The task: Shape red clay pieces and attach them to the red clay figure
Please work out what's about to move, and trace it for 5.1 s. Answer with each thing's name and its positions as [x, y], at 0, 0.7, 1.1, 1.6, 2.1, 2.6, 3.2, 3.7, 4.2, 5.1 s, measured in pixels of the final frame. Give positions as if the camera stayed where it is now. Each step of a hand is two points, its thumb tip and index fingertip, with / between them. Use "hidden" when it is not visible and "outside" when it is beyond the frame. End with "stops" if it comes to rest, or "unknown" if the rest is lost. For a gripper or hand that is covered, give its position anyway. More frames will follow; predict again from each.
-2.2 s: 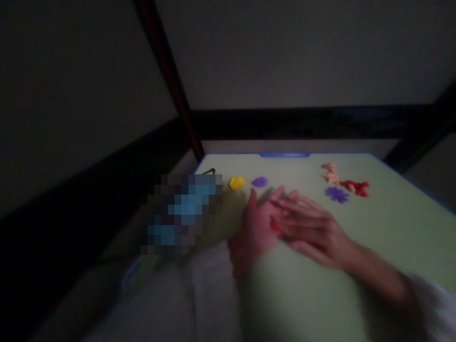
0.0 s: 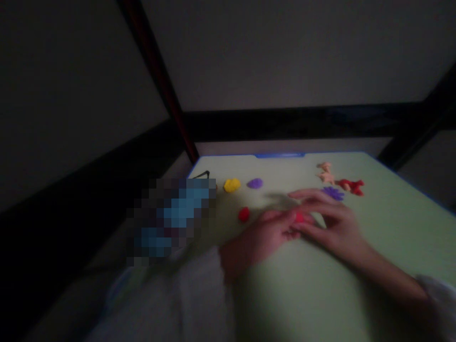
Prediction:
small red clay piece: [299, 218] [297, 216] [296, 215] [298, 218] [298, 218] [299, 219] [296, 218] [297, 219] [296, 218] [273, 219]
right hand: [295, 224]/[291, 216] [295, 225]/[291, 215] [295, 223]/[291, 214] [294, 225]/[291, 217] [294, 226]/[290, 217] [293, 228]/[288, 216] [296, 225]/[288, 213] [295, 228]/[289, 215] [295, 225]/[290, 213] [275, 236]/[265, 211]

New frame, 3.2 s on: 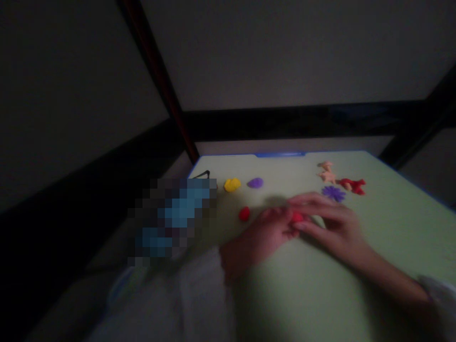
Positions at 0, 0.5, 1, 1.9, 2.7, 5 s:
small red clay piece: [297, 218] [298, 219] [297, 218] [274, 219] [264, 218] [318, 219]
left hand: [294, 207]/[299, 215] [295, 209]/[300, 216] [292, 204]/[297, 214] [261, 194]/[284, 191] unknown
right hand: [297, 225]/[289, 213] [296, 228]/[290, 215] [296, 225]/[290, 213] [275, 236]/[265, 210] [270, 268]/[261, 213] [316, 184]/[309, 170]

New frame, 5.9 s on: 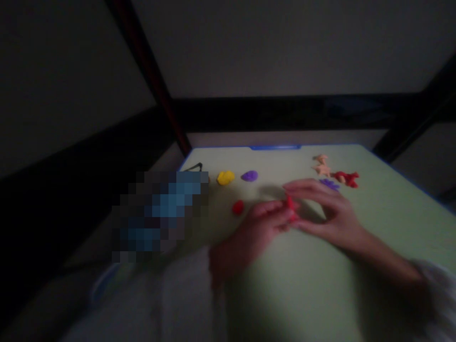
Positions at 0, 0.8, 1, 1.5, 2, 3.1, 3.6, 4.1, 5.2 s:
small red clay piece: [291, 206] [286, 203] [287, 206] [282, 210] [274, 220] [275, 235] [279, 206] hidden [277, 203]
left hand: [294, 210]/[294, 212] [290, 207]/[294, 214] [291, 207]/[300, 212] [281, 218]/[283, 212] [263, 188]/[267, 192] [262, 188]/[267, 191] [263, 188]/[267, 191] [264, 189]/[267, 192] [268, 200]/[273, 197]
right hand: [292, 224]/[286, 197] [300, 202]/[290, 185] [300, 200]/[291, 183] [289, 211]/[285, 211] [299, 267]/[272, 225] [296, 302]/[261, 239] [285, 253]/[269, 207] [282, 285]/[257, 228] [282, 209]/[277, 205]

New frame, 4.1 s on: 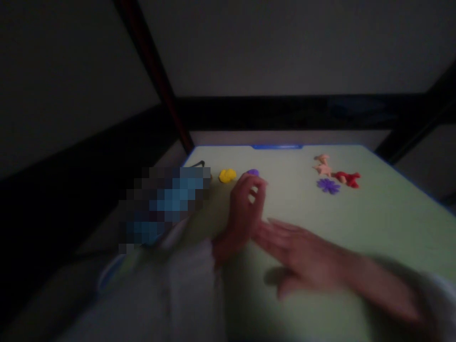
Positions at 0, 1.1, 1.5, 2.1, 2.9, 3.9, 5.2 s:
small red clay piece: hidden [277, 200] [277, 199] [290, 203] [285, 196] [281, 197] [293, 209]
left hand: [264, 186]/[268, 189] [268, 197]/[273, 195] [275, 204]/[276, 205] [290, 208]/[293, 209] [286, 199]/[288, 203] [284, 200]/[285, 201] [292, 212]/[292, 219]
right hand: [280, 279]/[257, 224] [281, 206]/[277, 203] [286, 200]/[283, 201] [293, 204]/[291, 203] [297, 208]/[282, 194] [290, 213]/[276, 197] [294, 217]/[287, 211]

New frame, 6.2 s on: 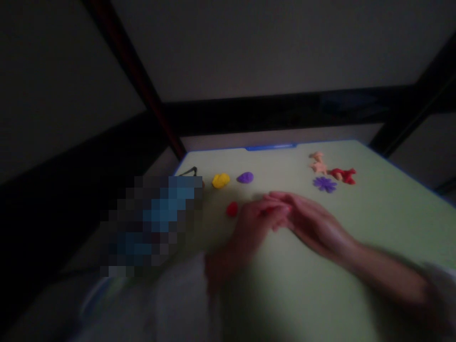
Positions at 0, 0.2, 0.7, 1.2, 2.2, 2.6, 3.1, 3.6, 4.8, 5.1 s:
small red clay piece: [276, 211] [275, 211] [278, 212] [282, 215] [283, 218] [283, 218] [285, 219] [285, 218] [284, 210] [288, 213]
left hand: [287, 208]/[289, 218] [290, 211]/[293, 212] [288, 214]/[292, 213] [292, 217]/[296, 216] [296, 222]/[296, 231] [295, 222]/[296, 221] [297, 225]/[295, 223] [296, 224]/[293, 223] [289, 215]/[286, 211] [282, 208]/[284, 221]
right hand: [291, 199]/[275, 197] [288, 202]/[271, 198] [287, 205]/[269, 202] [294, 201]/[274, 199] [299, 222]/[294, 221] [304, 218]/[296, 217] [302, 218]/[296, 220] [307, 224]/[294, 223] [292, 211]/[289, 212] [293, 206]/[301, 226]

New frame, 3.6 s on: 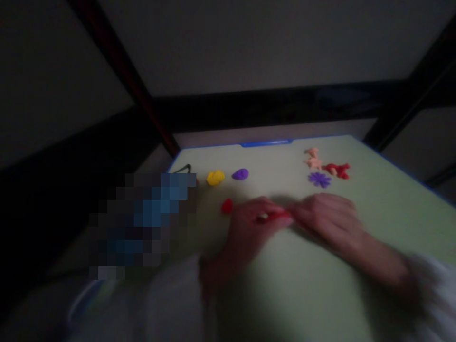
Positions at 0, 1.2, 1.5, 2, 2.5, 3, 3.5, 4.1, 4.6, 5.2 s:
small red clay piece: [279, 215] [279, 206] [282, 209] [277, 203] [277, 207] [278, 210] [279, 208] [280, 210] [279, 210] [283, 204]
left hand: [290, 220]/[287, 219] [283, 211]/[280, 207] [277, 204]/[279, 217] [279, 207]/[277, 204] [285, 211]/[286, 208] [287, 215]/[288, 214] [288, 212]/[287, 209] [288, 215]/[288, 215] [287, 214]/[286, 212] [284, 212]/[283, 204]
right hand: [301, 220]/[288, 219] [287, 208]/[284, 209] [287, 202]/[295, 221] [285, 208]/[285, 207] [291, 207]/[288, 207] [292, 213]/[292, 218] [301, 207]/[298, 214] [290, 216]/[288, 215] [296, 214]/[290, 215] [293, 212]/[288, 206]

